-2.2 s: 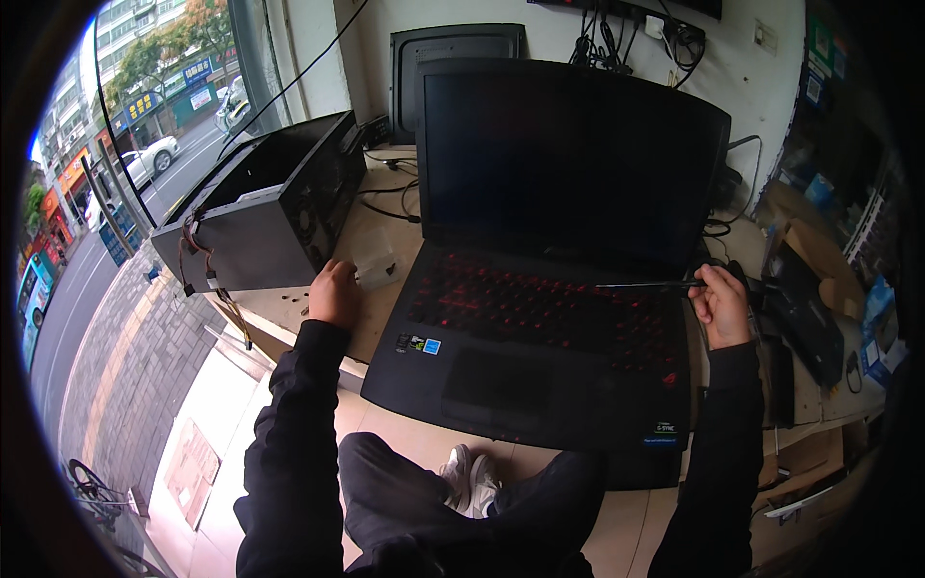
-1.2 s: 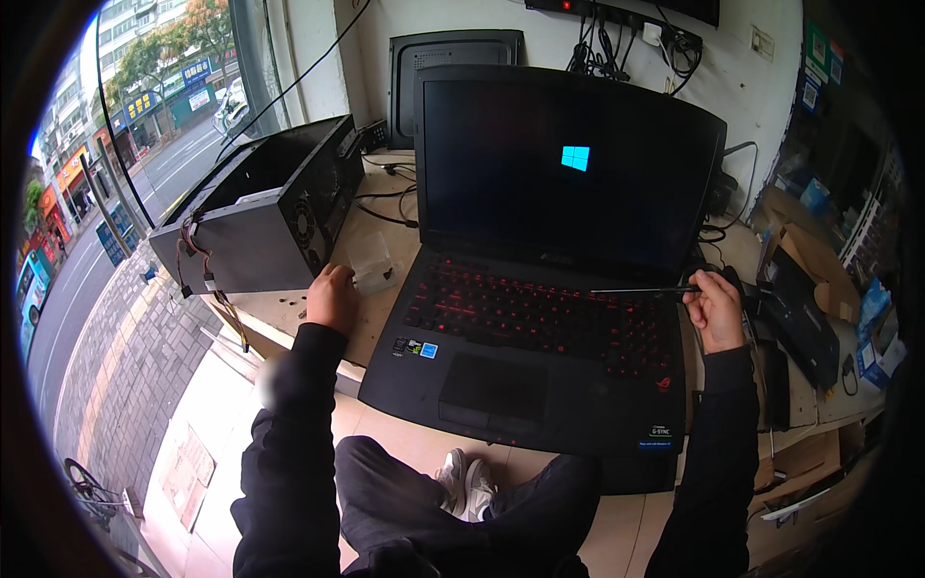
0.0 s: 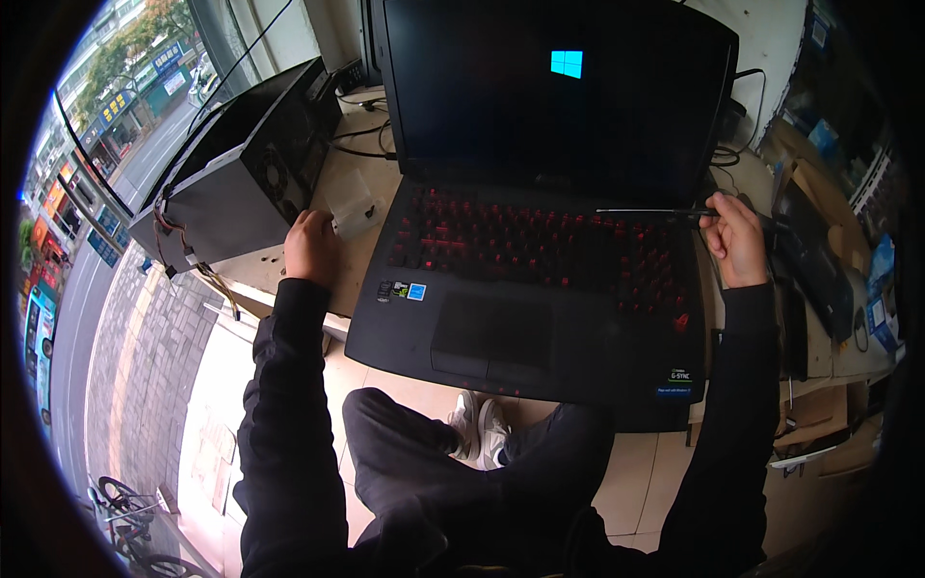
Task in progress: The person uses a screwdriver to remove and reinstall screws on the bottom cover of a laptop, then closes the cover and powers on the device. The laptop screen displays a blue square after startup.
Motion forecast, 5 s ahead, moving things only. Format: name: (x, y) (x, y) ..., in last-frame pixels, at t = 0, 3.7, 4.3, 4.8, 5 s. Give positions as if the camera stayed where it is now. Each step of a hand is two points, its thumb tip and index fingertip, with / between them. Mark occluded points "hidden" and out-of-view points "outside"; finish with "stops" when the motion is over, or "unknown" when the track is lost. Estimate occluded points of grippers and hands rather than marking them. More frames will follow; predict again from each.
long black-handled screwdriver: (673, 211) hidden (669, 214) (682, 248) (681, 247)
left hand: (326, 221)/(330, 219) (353, 209)/(345, 225) (329, 212)/(318, 234) (324, 210)/(312, 233) (322, 210)/(311, 233)

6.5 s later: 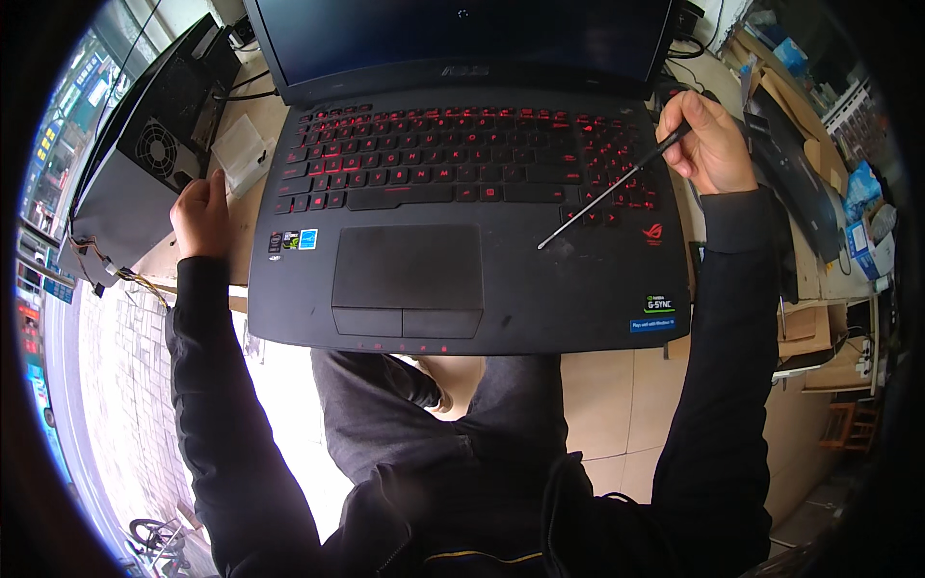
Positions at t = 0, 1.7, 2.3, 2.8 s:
long black-handled screwdriver: (620, 182) (631, 171) (615, 127) (653, 165)
right hand: (693, 86)/(670, 120) (692, 75)/(683, 114) (708, 72)/(678, 102) (703, 75)/(678, 106)

